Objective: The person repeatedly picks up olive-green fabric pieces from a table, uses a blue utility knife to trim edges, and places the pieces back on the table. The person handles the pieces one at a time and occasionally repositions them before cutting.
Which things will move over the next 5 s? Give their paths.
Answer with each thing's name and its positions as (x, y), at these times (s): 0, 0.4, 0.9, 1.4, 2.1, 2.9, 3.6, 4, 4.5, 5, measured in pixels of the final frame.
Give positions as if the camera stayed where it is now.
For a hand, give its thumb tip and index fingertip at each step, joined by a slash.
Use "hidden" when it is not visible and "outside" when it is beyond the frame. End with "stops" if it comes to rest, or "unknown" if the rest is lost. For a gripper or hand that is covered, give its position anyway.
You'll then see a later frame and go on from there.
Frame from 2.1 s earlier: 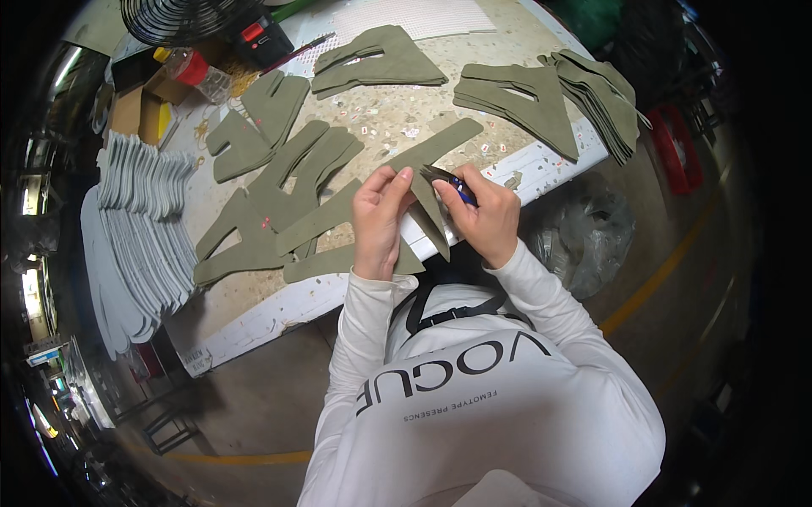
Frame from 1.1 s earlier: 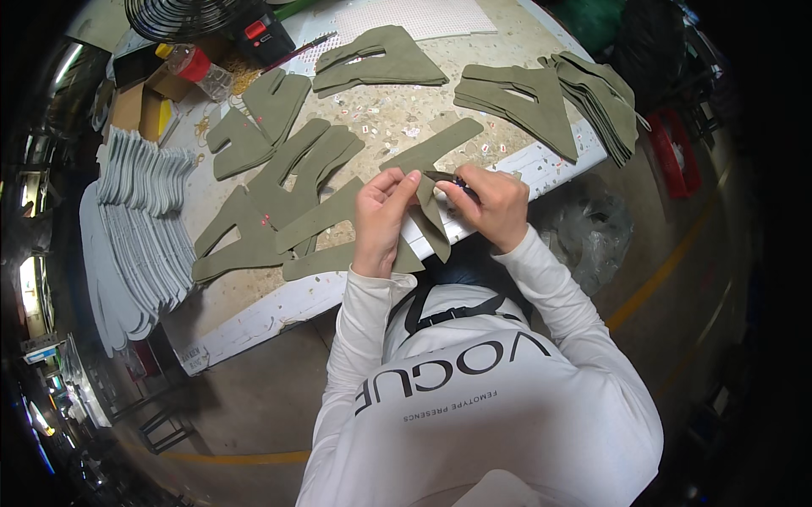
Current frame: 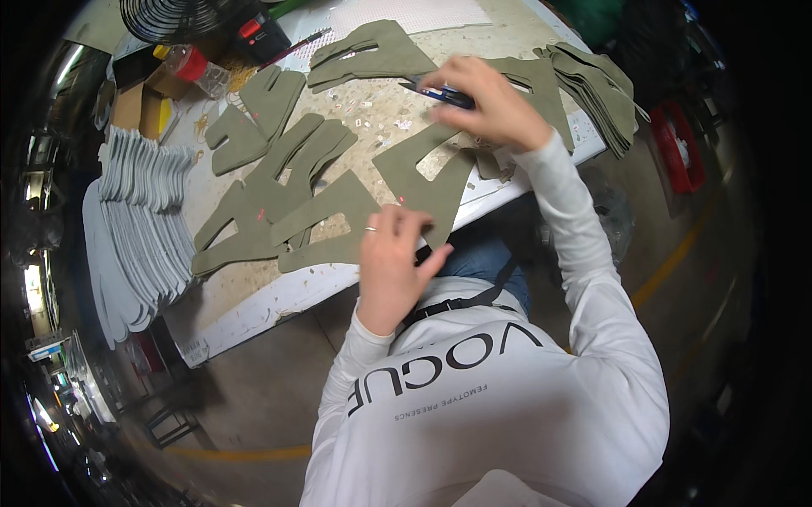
large olive forked fabric piece: (421, 181) (425, 179) (405, 180) (408, 180) (408, 210) stops
large olive forked fabric piece: (349, 209) (349, 209) (347, 213) (361, 215) (372, 225) stops
small olive notched fabric piece: (236, 139) (236, 139) (236, 139) (236, 139) (236, 139) (235, 136) (264, 227) (349, 214) (364, 217) (363, 215)
small olive notched fabric piece: (273, 98) (273, 98) (273, 98) (273, 98) (273, 98) (265, 100) (465, 131) (425, 180) (423, 199) (458, 199)
left hand: (435, 245)/(423, 222) (425, 244)/(432, 230) (425, 273)/(419, 242) (402, 270)/(410, 248) (203, 148)/(199, 150) (232, 139)/(223, 133) (256, 243)/(243, 216) (370, 249)/(353, 226) (385, 273)/(366, 245) (384, 270)/(367, 243)
right hand: (439, 119)/(426, 88) (515, 135)/(510, 125) (440, 201)/(422, 176) (443, 244)/(411, 223) (318, 90)/(322, 82) (272, 82)/(262, 68) (478, 96)/(457, 80) (450, 204)/(442, 166) (442, 234)/(435, 189) (466, 193)/(446, 150)

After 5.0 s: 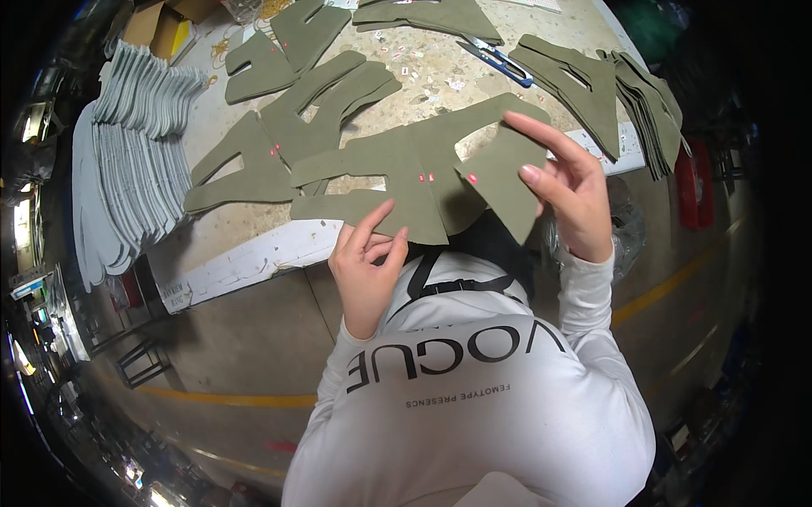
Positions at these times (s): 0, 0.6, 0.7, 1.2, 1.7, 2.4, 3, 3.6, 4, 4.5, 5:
blue thread snips: (497, 61) (497, 61) (497, 61) (497, 61) (497, 61) (497, 61) (497, 61) (497, 61) (500, 62) (476, 82) (414, 195)
large olive forked fabric piece: (447, 152) (447, 152) (447, 152) (461, 145) (401, 208) (335, 227) (335, 230) (341, 231) (361, 220) (366, 216) (365, 215)
large olive forked fabric piece: (416, 218) (416, 218) (416, 218) (416, 218) (416, 218) (451, 210) (461, 215) (461, 187) (519, 164) stops
small olive notched fabric piece: (391, 171) (390, 172) (393, 172) (395, 159) (411, 165) (435, 175) (430, 138) (446, 158) (503, 135) stops
small olive notched fabric piece: (507, 177) (460, 172) (458, 172) (458, 175) (390, 168) (322, 191) (316, 200) (317, 198) (325, 189) stops
left hand: (401, 235)/(389, 203) (366, 224)/(369, 210) (365, 223)/(368, 211) (395, 198)/(400, 183) (374, 213)/(383, 163) (308, 228)/(299, 189) (297, 235)/(291, 207) (314, 235)/(310, 208) (359, 174)/(358, 153) (386, 175)/(378, 156) (372, 161)/(373, 144)
right hand: (521, 173)/(505, 123) (478, 213)/(478, 168) (475, 215)/(476, 171) (481, 222)/(468, 190) (484, 222)/(476, 188) (461, 199)/(439, 142) (512, 188)/(465, 89) (490, 169)/(463, 136) (538, 93)/(528, 62) (485, 92)/(478, 80) (405, 174)/(414, 170)

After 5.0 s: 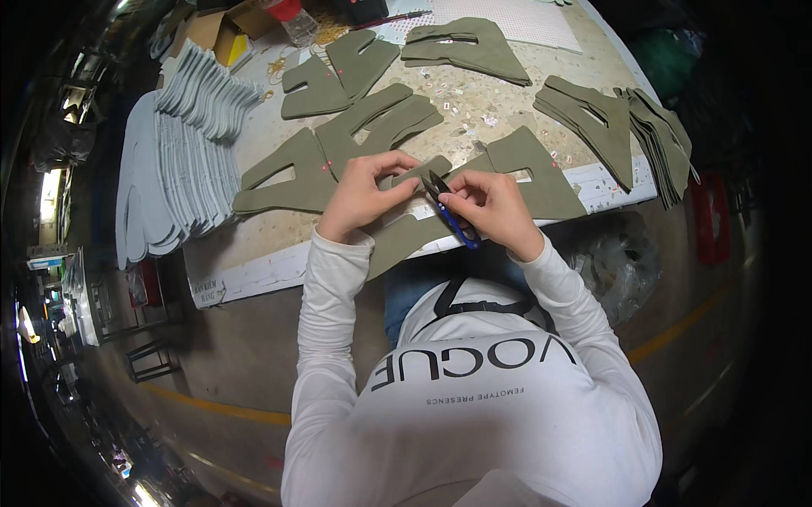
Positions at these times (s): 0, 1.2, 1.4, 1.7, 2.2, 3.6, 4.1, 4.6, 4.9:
blue thread snips: (452, 213) (541, 120) stops
large olive forked fabric piece: (403, 233) (389, 241) (393, 239) (392, 242) (422, 192) (599, 132) hidden hidden hidden
large olive forked fabric piece: (546, 190) (529, 191) (530, 196) (549, 180) (397, 205) (608, 132) (598, 120) (589, 116) (583, 113)
small olive notched fabric piece: (527, 158) (523, 160) (524, 165) (542, 150) hidden hidden hidden hidden hidden
small olive notched fabric piece: (381, 197) (381, 197) (378, 202) (368, 214) hidden hidden hidden hidden hidden
left hand: (413, 184)/(415, 170) (361, 229)/(336, 217) (370, 247)/(351, 240) (362, 251)/(355, 233) (412, 240)/(375, 196) (384, 215)/(386, 201) (382, 217)/(386, 205) stops
right hand: (442, 199)/(450, 196) (541, 179)/(553, 161) (548, 175)/(542, 145) (558, 160)/(538, 123) (428, 222)/(404, 190) (627, 150)/(626, 127) (596, 120)/(594, 104) (574, 115)/(574, 84) (585, 116)/(598, 89)

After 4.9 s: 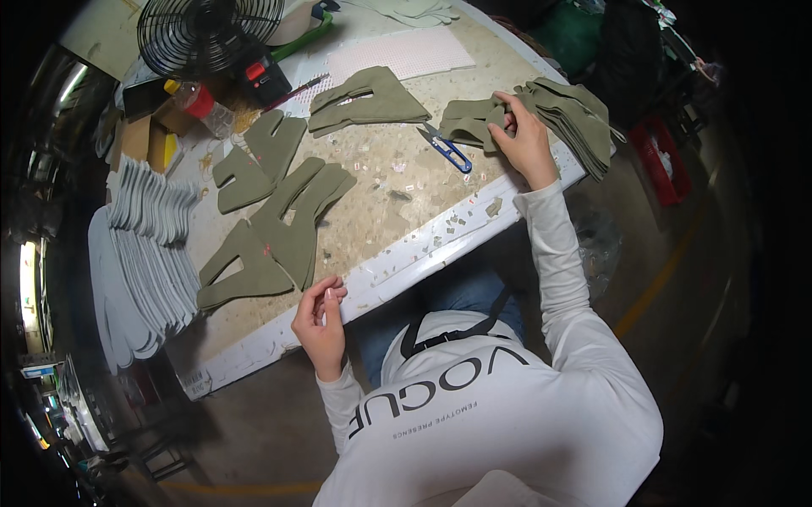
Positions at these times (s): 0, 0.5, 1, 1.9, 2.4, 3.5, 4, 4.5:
blue thread snips: (447, 150) (447, 150) (445, 146) (448, 149) (448, 149) (457, 175) (443, 183) (474, 173)
large olive forked fabric piece: (488, 124) (510, 124) stops
large olive forked fabric piece: (289, 231) (289, 231) (287, 230) (319, 246) (382, 251) (391, 245) (386, 244) (382, 255)
left hand: (328, 290)/(330, 278) (327, 292)/(329, 282) (288, 256)/(274, 257) (312, 266)/(277, 232) (366, 278)/(355, 234) (399, 233)/(396, 213) (402, 247)/(399, 223) (374, 273)/(349, 260)
right hand: (493, 126)/(498, 95) (472, 126)/(466, 109) (456, 156)/(454, 143) (351, 179)/(293, 208) (474, 153)/(432, 148) (463, 169)/(455, 170) (424, 199)/(445, 206) (461, 182)/(473, 170)

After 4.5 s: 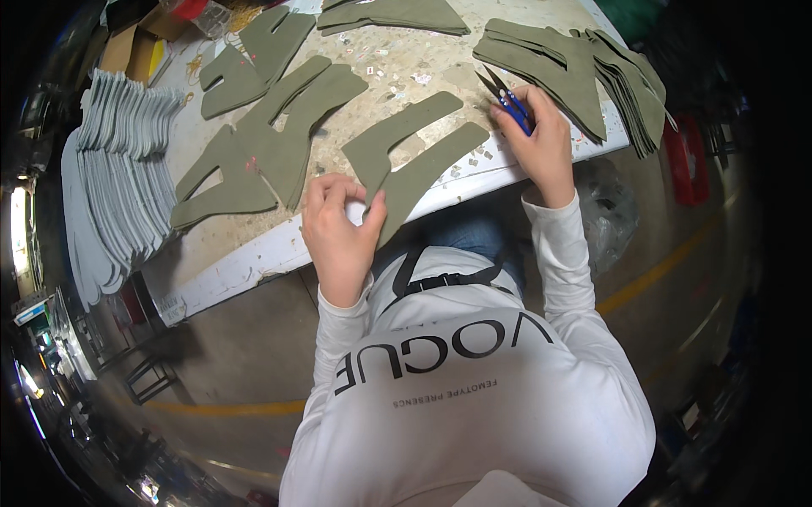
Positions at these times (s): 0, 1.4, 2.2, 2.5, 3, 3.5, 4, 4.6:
large olive forked fabric piece: (387, 177) (372, 142) (369, 138) (383, 131) (382, 142) (383, 154) outside (415, 119)
large olive forked fabric piece: (231, 177) (231, 177) (231, 177) (231, 177) (231, 177) (231, 177) (186, 155) (369, 173)
left hand: (374, 196)/(347, 178) (403, 246)/(397, 228) (370, 222)/(355, 207) (264, 232)/(265, 225) (273, 219)/(272, 213) (271, 205)/(259, 193) (181, 155)/(178, 148) (412, 230)/(419, 217)
right hand: (494, 110)/(510, 102) (430, 132)/(409, 108) (429, 138)/(400, 120) (412, 99)/(406, 87) (368, 127)/(361, 99) (390, 131)/(347, 97) outside (481, 149)/(471, 137)

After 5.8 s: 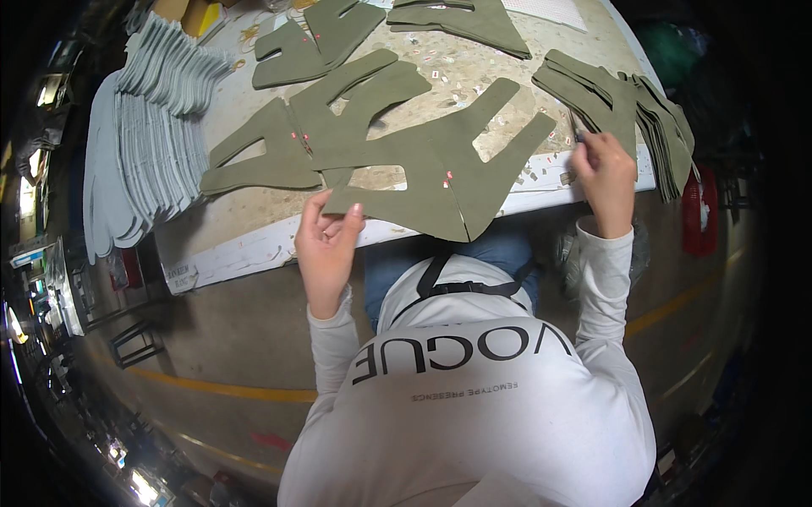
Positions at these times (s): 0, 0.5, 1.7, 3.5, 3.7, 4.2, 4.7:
blue thread snips: (580, 131) (403, 221) (417, 204) (610, 136) stops
large olive forked fabric piece: (416, 180) (412, 166) (401, 159) (407, 171) (419, 182) stops
left hand: (352, 207)/(344, 198) (357, 204)/(354, 194) (371, 206)/(360, 198) (473, 230)/(473, 195) (376, 162)/(368, 139) (266, 76)/(253, 79) (272, 73)/(259, 70)
right hand: (579, 147)/(581, 132) (410, 219)/(423, 214) (430, 200)/(442, 199) (518, 92)/(526, 68) (499, 102)/(513, 88) (440, 35)/(441, 15) (373, 21)/(382, 10)

